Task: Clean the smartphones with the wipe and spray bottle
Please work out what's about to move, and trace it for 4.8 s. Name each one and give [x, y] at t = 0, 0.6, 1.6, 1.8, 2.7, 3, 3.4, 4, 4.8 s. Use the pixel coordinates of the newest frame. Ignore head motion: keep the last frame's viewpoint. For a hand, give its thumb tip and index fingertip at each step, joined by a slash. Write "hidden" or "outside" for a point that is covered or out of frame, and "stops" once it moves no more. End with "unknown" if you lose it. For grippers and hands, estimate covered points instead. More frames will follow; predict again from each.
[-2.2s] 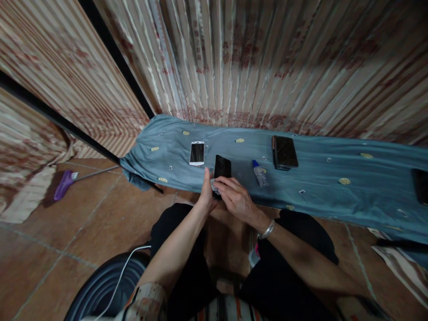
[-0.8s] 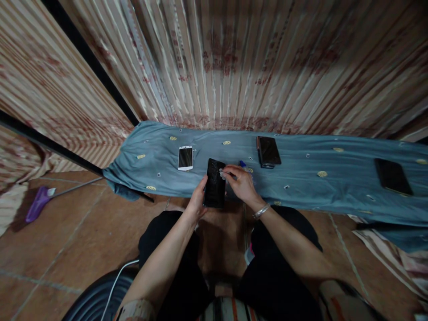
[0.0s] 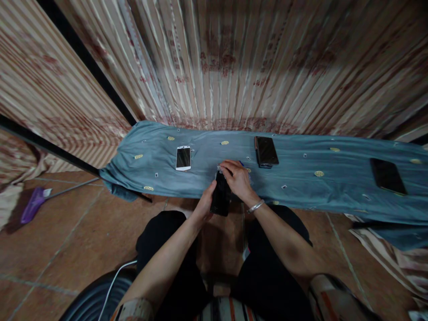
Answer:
smartphone with blue-purple gradient back: [221, 193] [215, 190] [218, 188] [216, 184] [204, 176] [200, 176] [202, 177] [205, 176] [216, 189]
small white wipe: [219, 169] [210, 180] [229, 170] [227, 174] [215, 192] [213, 197] [211, 191] [199, 192] [214, 167]
left hand: [216, 181]/[226, 180] [206, 175]/[219, 174] [217, 179]/[222, 175] [212, 177]/[217, 172] [197, 169]/[204, 168] [191, 169]/[203, 166] [187, 171]/[206, 167] [189, 171]/[207, 170] [215, 178]/[219, 173]
right hand: [221, 167]/[216, 167] [214, 185]/[204, 183] [230, 168]/[224, 168] [227, 168]/[224, 167] [212, 188]/[211, 187] [213, 195]/[209, 191] [216, 196]/[206, 190] [207, 197]/[194, 189] [219, 169]/[210, 164]

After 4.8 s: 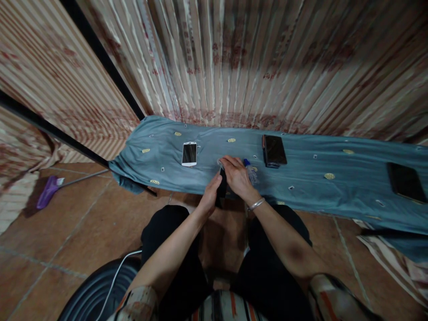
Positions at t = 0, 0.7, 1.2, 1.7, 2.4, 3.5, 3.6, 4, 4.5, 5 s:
smartphone with blue-purple gradient back: [221, 185] [220, 181] [220, 182] [219, 184] hidden [213, 175] [214, 177] [220, 182] [223, 187] [225, 190]
small white wipe: [220, 163] [230, 171] [226, 163] [219, 166] [207, 184] [218, 185] [220, 182] [227, 171] [231, 167] [227, 168]
left hand: [221, 174]/[225, 170] [216, 172]/[222, 168] stops
right hand: [225, 166]/[216, 160] [231, 163]/[225, 162] [228, 164]/[222, 159] [225, 171]/[215, 163] [216, 190]/[204, 182] [226, 190]/[214, 181] [227, 187]/[216, 179] [232, 175]/[223, 168] [237, 171]/[228, 165] [234, 172]/[224, 165]

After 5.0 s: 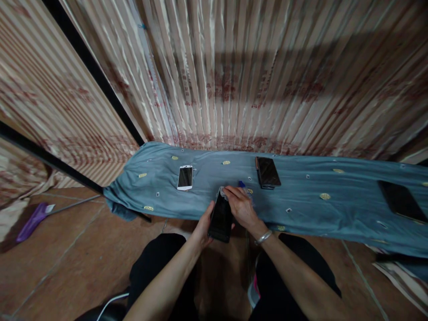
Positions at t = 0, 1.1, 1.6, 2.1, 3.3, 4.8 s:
smartphone with blue-purple gradient back: [221, 216] [222, 214] [219, 206] [213, 199] [209, 195] [219, 196]
small white wipe: [223, 192] [225, 190] [231, 191] [224, 204] [217, 212] hidden
left hand: [215, 201]/[226, 202] [223, 204]/[226, 198] [215, 198]/[220, 196] [207, 192]/[212, 190] [198, 188]/[213, 186] [216, 190]/[208, 184]
right hand: [229, 196]/[220, 189] [231, 190]/[223, 184] [231, 190]/[226, 188] [219, 201]/[217, 203] [222, 216]/[212, 208] unknown

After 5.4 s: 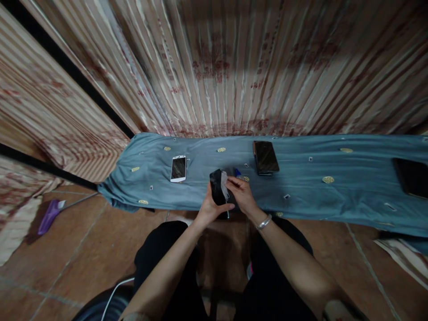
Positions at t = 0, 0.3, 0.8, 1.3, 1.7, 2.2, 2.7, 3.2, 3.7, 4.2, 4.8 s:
smartphone with blue-purple gradient back: [219, 189] [225, 197] [229, 200] [227, 198] [222, 199] [214, 198] [224, 204] [224, 206] [218, 198] [207, 192] [209, 190]
small white wipe: [225, 185] [233, 175] [231, 175] [228, 173] [224, 179] [211, 191] [223, 177] [222, 183] [222, 181] [210, 200] [207, 201]
left hand: [233, 205]/[216, 178] [238, 213]/[218, 181] [237, 220]/[225, 182] [237, 212]/[228, 185] [221, 190]/[228, 196] [206, 182]/[222, 187] [218, 189]/[229, 194] [221, 189]/[230, 191] [210, 185]/[224, 189] [202, 180]/[216, 185] [203, 181]/[215, 186]
right hand: [223, 181]/[221, 178] [231, 174]/[227, 173] [231, 174]/[227, 175] [227, 176]/[226, 172] [226, 178]/[220, 172] [217, 193]/[207, 187] [229, 179]/[220, 172] [228, 184]/[218, 175] [228, 185]/[218, 176] [217, 202]/[205, 193] [212, 200]/[203, 196]

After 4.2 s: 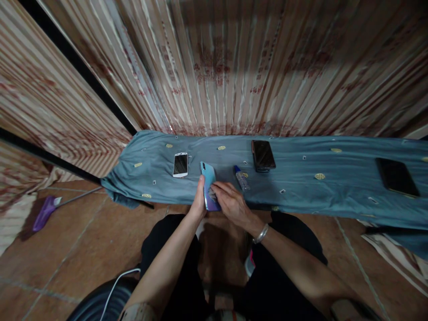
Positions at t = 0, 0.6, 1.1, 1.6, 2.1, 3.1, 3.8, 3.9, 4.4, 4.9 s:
smartphone with blue-purple gradient back: [209, 185] [211, 183] [203, 181] [207, 184] [218, 190] [227, 180] [246, 172] [251, 170] [265, 157] [263, 153]
small white wipe: [212, 192] [210, 192] [213, 205] [220, 200] [227, 187] [252, 189] [258, 201] [264, 197] [278, 181] [272, 171]
left hand: [204, 174]/[217, 179] [205, 175]/[217, 180] [190, 172]/[208, 177] [196, 174]/[213, 180] [212, 179]/[227, 185] [232, 175]/[228, 175] [255, 170]/[246, 165] [256, 168]/[249, 164] [258, 172]/[255, 168] [263, 172]/[259, 163]
right hand: [219, 194]/[207, 186] [214, 191]/[206, 187] [215, 206]/[209, 204] [217, 194]/[218, 191] [226, 179]/[224, 179] [248, 183]/[243, 182] [257, 193]/[250, 189] [263, 189]/[257, 188] [276, 172]/[276, 178] [274, 165]/[271, 166]

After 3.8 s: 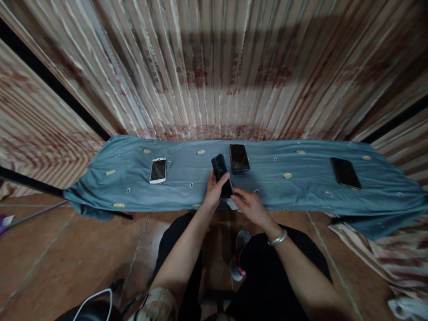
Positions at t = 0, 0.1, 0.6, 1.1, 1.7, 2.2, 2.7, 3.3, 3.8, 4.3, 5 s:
smartphone with blue-purple gradient back: [223, 176] [227, 173] [240, 161] [239, 157] stops
small white wipe: [233, 203] [238, 199] [252, 183] [248, 173] [246, 171] [253, 170] [223, 178] [211, 189] [194, 179] [191, 179] [196, 180]
left hand: [229, 174]/[222, 169] [230, 172]/[224, 168] [234, 175]/[231, 172] [239, 175]/[235, 166] [240, 176]/[236, 164] [242, 175]/[235, 163] [216, 178]/[221, 180] [210, 190]/[210, 187] [191, 173]/[192, 176] [188, 174]/[191, 175] [193, 174]/[197, 175]
right hand: [231, 196]/[226, 192] [237, 191]/[232, 191] [249, 175]/[250, 180] [249, 168]/[247, 168] [249, 166]/[246, 164] [253, 165]/[256, 162] [220, 181]/[216, 174] [209, 182]/[204, 180] [211, 174]/[215, 169] [210, 174]/[207, 172] [207, 179]/[208, 169]

